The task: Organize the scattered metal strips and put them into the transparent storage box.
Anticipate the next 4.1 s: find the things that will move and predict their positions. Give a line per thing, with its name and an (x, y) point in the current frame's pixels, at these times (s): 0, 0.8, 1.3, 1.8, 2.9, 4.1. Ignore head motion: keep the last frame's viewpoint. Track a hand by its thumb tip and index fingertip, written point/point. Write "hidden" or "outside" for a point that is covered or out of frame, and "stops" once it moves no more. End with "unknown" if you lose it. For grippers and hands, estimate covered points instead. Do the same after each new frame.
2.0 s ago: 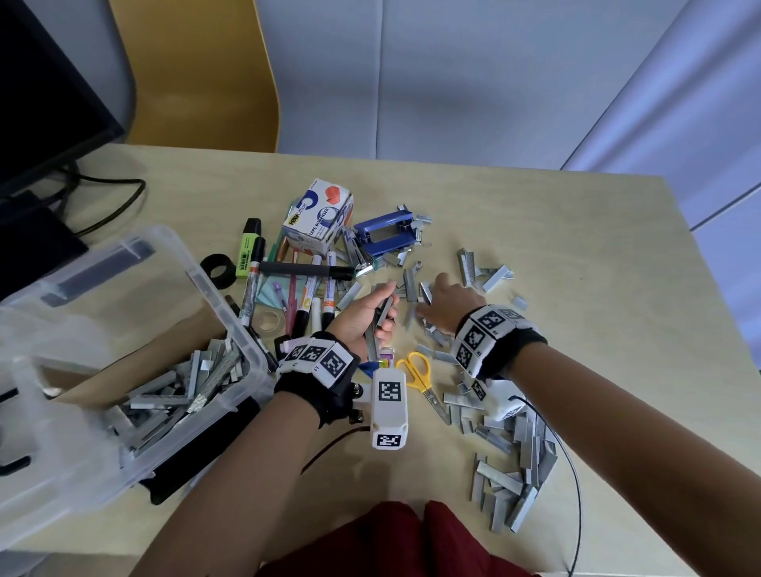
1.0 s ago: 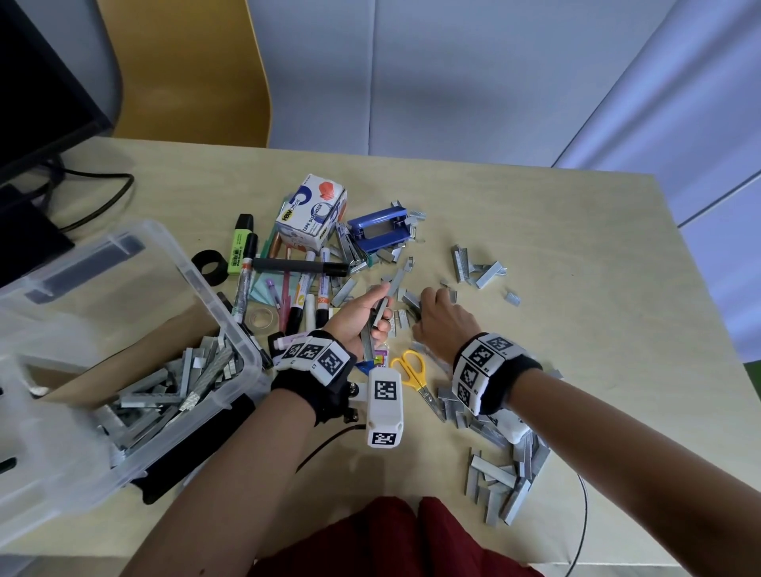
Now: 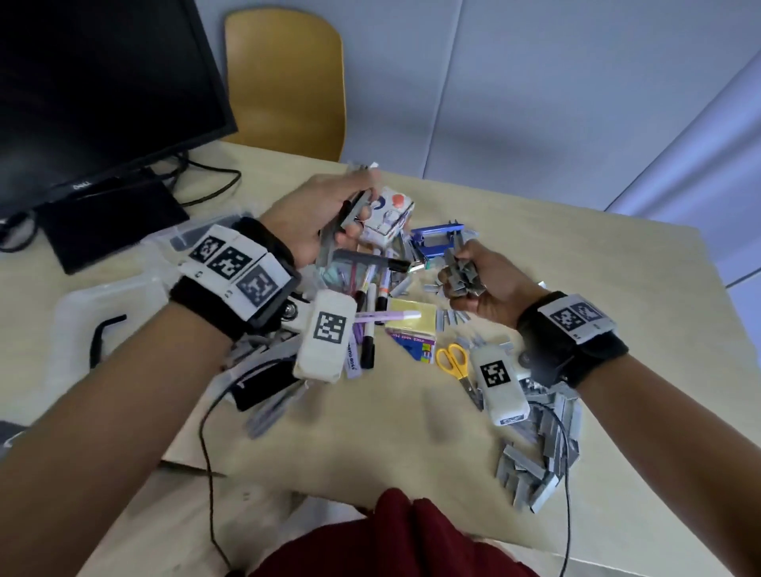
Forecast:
bunch of long metal strips: (345, 218) (275, 319) hidden hidden hidden hidden
bunch of short metal strips: (461, 274) (329, 270) (227, 313) (235, 350) hidden hidden
left hand: (377, 166)/(370, 195) (285, 303)/(297, 299) (224, 209)/(232, 212) (231, 216)/(230, 222) (475, 335)/(474, 348) (485, 338)/(495, 333)
right hand: (452, 255)/(453, 261) (323, 252)/(317, 262) (215, 324)/(232, 316) (239, 361)/(245, 347) (513, 370)/(503, 365) (490, 400)/(492, 380)

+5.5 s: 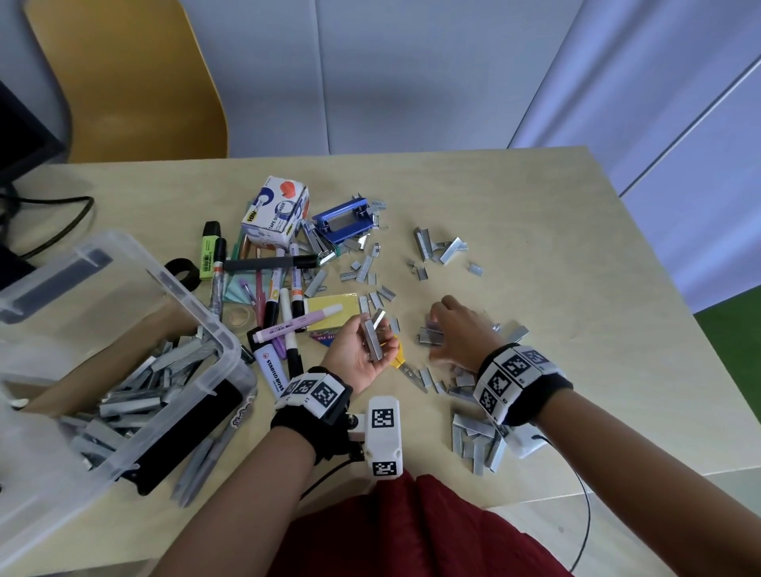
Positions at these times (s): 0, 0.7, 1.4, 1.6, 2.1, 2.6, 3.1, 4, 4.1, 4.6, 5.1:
bunch of long metal strips: (371, 337) (349, 330) (336, 331) (340, 334) (344, 327) (334, 343) (337, 354) (302, 326) (250, 305) (153, 359) (139, 396)
small bunch of metal strips: hidden hidden hidden hidden (414, 278) (418, 276) (423, 319) (376, 289) (342, 281) (184, 293) (161, 342)
left hand: (368, 313)/(388, 324) (343, 299)/(362, 308) (335, 299)/(344, 313) (342, 299)/(347, 317) (353, 293)/(354, 312) (342, 303)/(342, 327) (344, 315)/(347, 340) (318, 273)/(318, 302) (274, 245)/(269, 281) (171, 330)/(147, 357) (81, 250)/(87, 263)
right hand: (429, 352)/(432, 322) (363, 290)/(370, 277) (376, 308)/(372, 301) (386, 319)/(386, 306) (413, 274)/(410, 275) (417, 273)/(430, 295) (418, 337)/(415, 316) (370, 299)/(380, 296) (340, 290)/(352, 285) (197, 309)/(199, 298) (152, 356)/(161, 334)

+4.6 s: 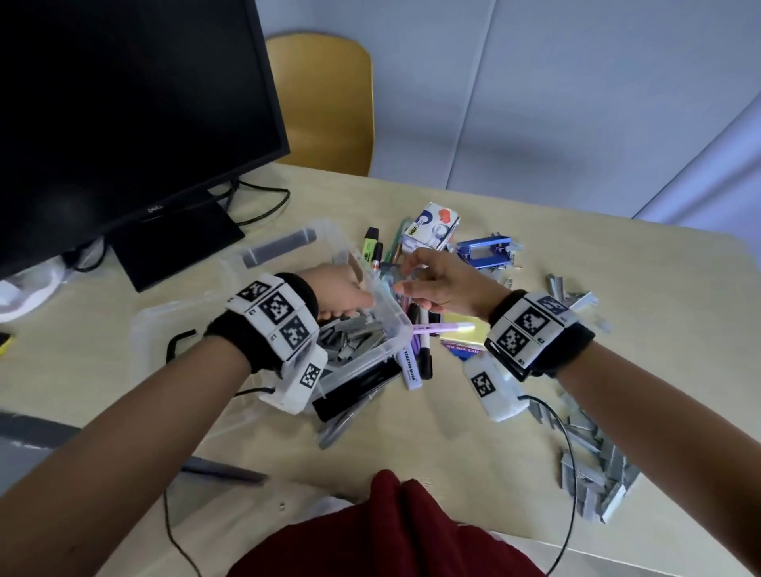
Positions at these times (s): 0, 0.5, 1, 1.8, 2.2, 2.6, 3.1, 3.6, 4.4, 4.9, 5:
bunch of long metal strips: (354, 319) (332, 345) hidden hidden hidden hidden hidden hidden hidden hidden hidden
small bunch of metal strips: (394, 276) (358, 308) (327, 338) hidden hidden hidden hidden hidden hidden hidden hidden
cluster of silver staple strips: (568, 294) (568, 294) (568, 294) (568, 294) (568, 294) (568, 294) (557, 286) (554, 316) (523, 295) (507, 319) (503, 319)
left hand: (370, 301)/(353, 316) (328, 228)/(326, 237) (317, 244)/(312, 244) (411, 218)/(412, 229) (510, 316)/(512, 322) (507, 294)/(495, 287) (511, 281)/(501, 263) (515, 300)/(510, 291) (507, 288)/(529, 287) (495, 289)/(519, 306) (492, 289)/(514, 306)
right hand: (397, 290)/(405, 282) (352, 317)/(357, 303) (337, 353)/(341, 355) (447, 322)/(430, 321) (590, 364)/(581, 360) (576, 327)/(569, 315) (551, 291)/(568, 285) (552, 321)/(559, 310) (525, 302)/(529, 291) (558, 285)/(546, 276) (570, 294)/(555, 290)

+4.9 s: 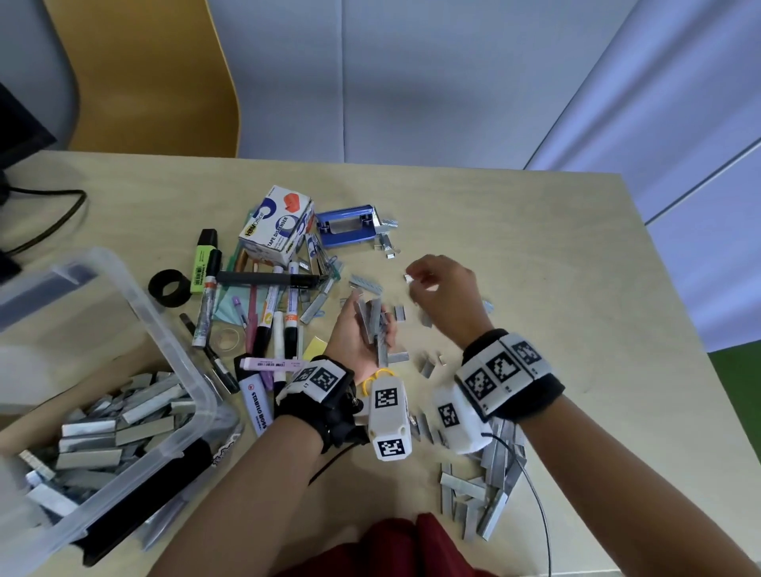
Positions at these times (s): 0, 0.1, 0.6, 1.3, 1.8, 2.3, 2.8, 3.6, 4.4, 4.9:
cluster of silver staple strips: (373, 325) (369, 325) (362, 330) (346, 333) (339, 338) (341, 345) (396, 338) (393, 337) (438, 367) (446, 372)
handful of silver staple strips: hidden hidden hidden hidden hidden hidden hidden (529, 281) (535, 334) (481, 378)
left hand: (358, 289)/(383, 309) (356, 289)/(377, 309) (359, 289)/(369, 305) (346, 298)/(351, 313) (336, 298)/(344, 315) (364, 298)/(355, 314) (399, 356)/(395, 327) (419, 315)/(414, 329) (451, 389)/(439, 374) (447, 388)/(433, 367)
right hand: (418, 281)/(406, 270) (438, 284)/(425, 280) (377, 310)/(378, 295) (401, 309)/(395, 306) (429, 276)/(438, 290) (419, 288)/(431, 293) (466, 307)/(471, 318) (501, 281)/(515, 291) (525, 308)/(525, 322) (489, 398)/(476, 373)

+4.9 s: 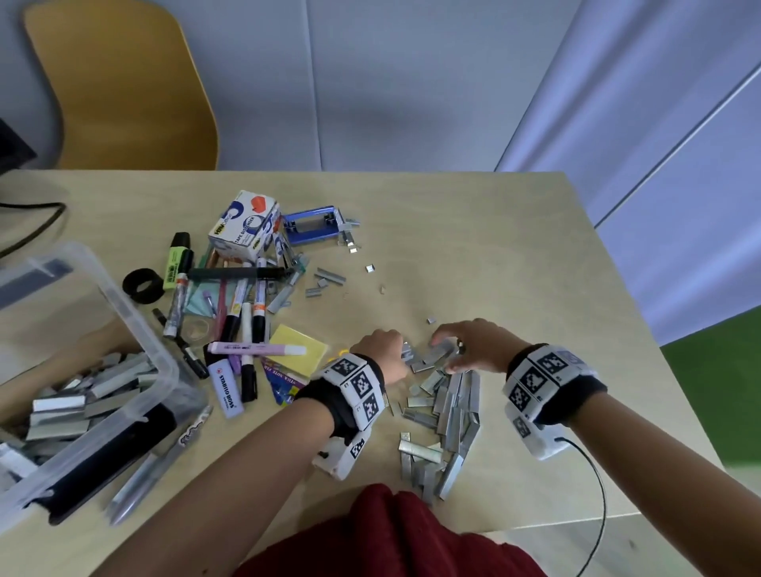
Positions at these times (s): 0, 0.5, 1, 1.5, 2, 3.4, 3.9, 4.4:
cluster of silver staple strips: (405, 351) (357, 331) (337, 326) (162, 223) (118, 352) hidden hidden hidden
handful of silver staple strips: (436, 353) (427, 362) (381, 343) (258, 277) (144, 286) (106, 381) (71, 430) hidden
left hand: (406, 365)/(394, 348) (358, 348)/(345, 347) (342, 342)/(327, 341) (187, 235)/(156, 241) (102, 380)/(111, 356) (32, 271)/(26, 262) (40, 277)/(37, 262) (205, 273)/(223, 283)
right hand: (444, 371)/(432, 349) (433, 375)/(430, 361) (389, 365)/(396, 351) (268, 300)/(276, 296) (158, 311)/(154, 306) (104, 384)/(87, 377) (77, 407)/(76, 424) (286, 330)/(271, 330)

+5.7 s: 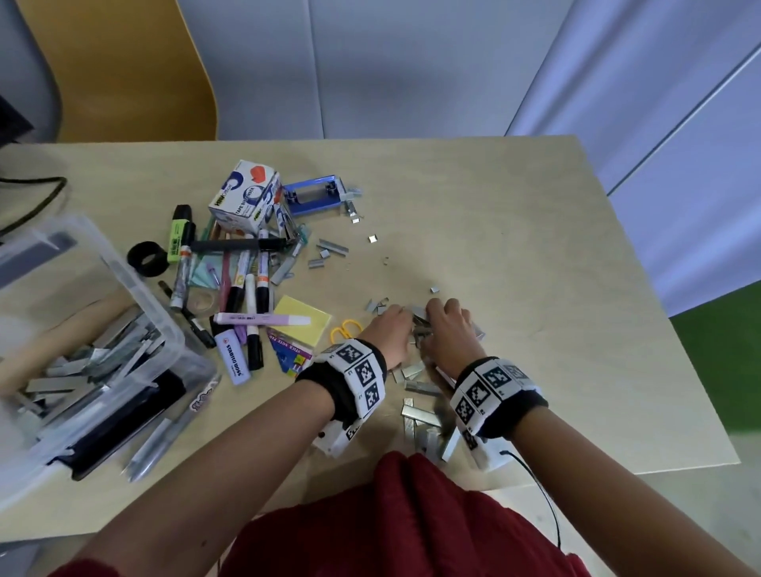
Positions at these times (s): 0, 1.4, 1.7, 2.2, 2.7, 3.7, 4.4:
few grey metal strips: hidden (354, 319) (351, 321) (367, 310) (382, 301) (390, 284) hidden
handful of short metal strips: (421, 321) (410, 310) (415, 294) (423, 316) (413, 331) (439, 296) (421, 311)
left hand: (399, 336)/(407, 325) (358, 279)/(367, 303) (358, 289)/(358, 303) (369, 287)/(360, 303) (388, 300)/(361, 306) (405, 271)/(385, 287) (420, 285)/(381, 290)
right hand: (430, 334)/(432, 312) (417, 306)/(408, 297) (416, 293)/(412, 296) (403, 323)/(421, 312) (408, 330)/(419, 323) (429, 286)/(426, 292) (408, 292)/(404, 304)

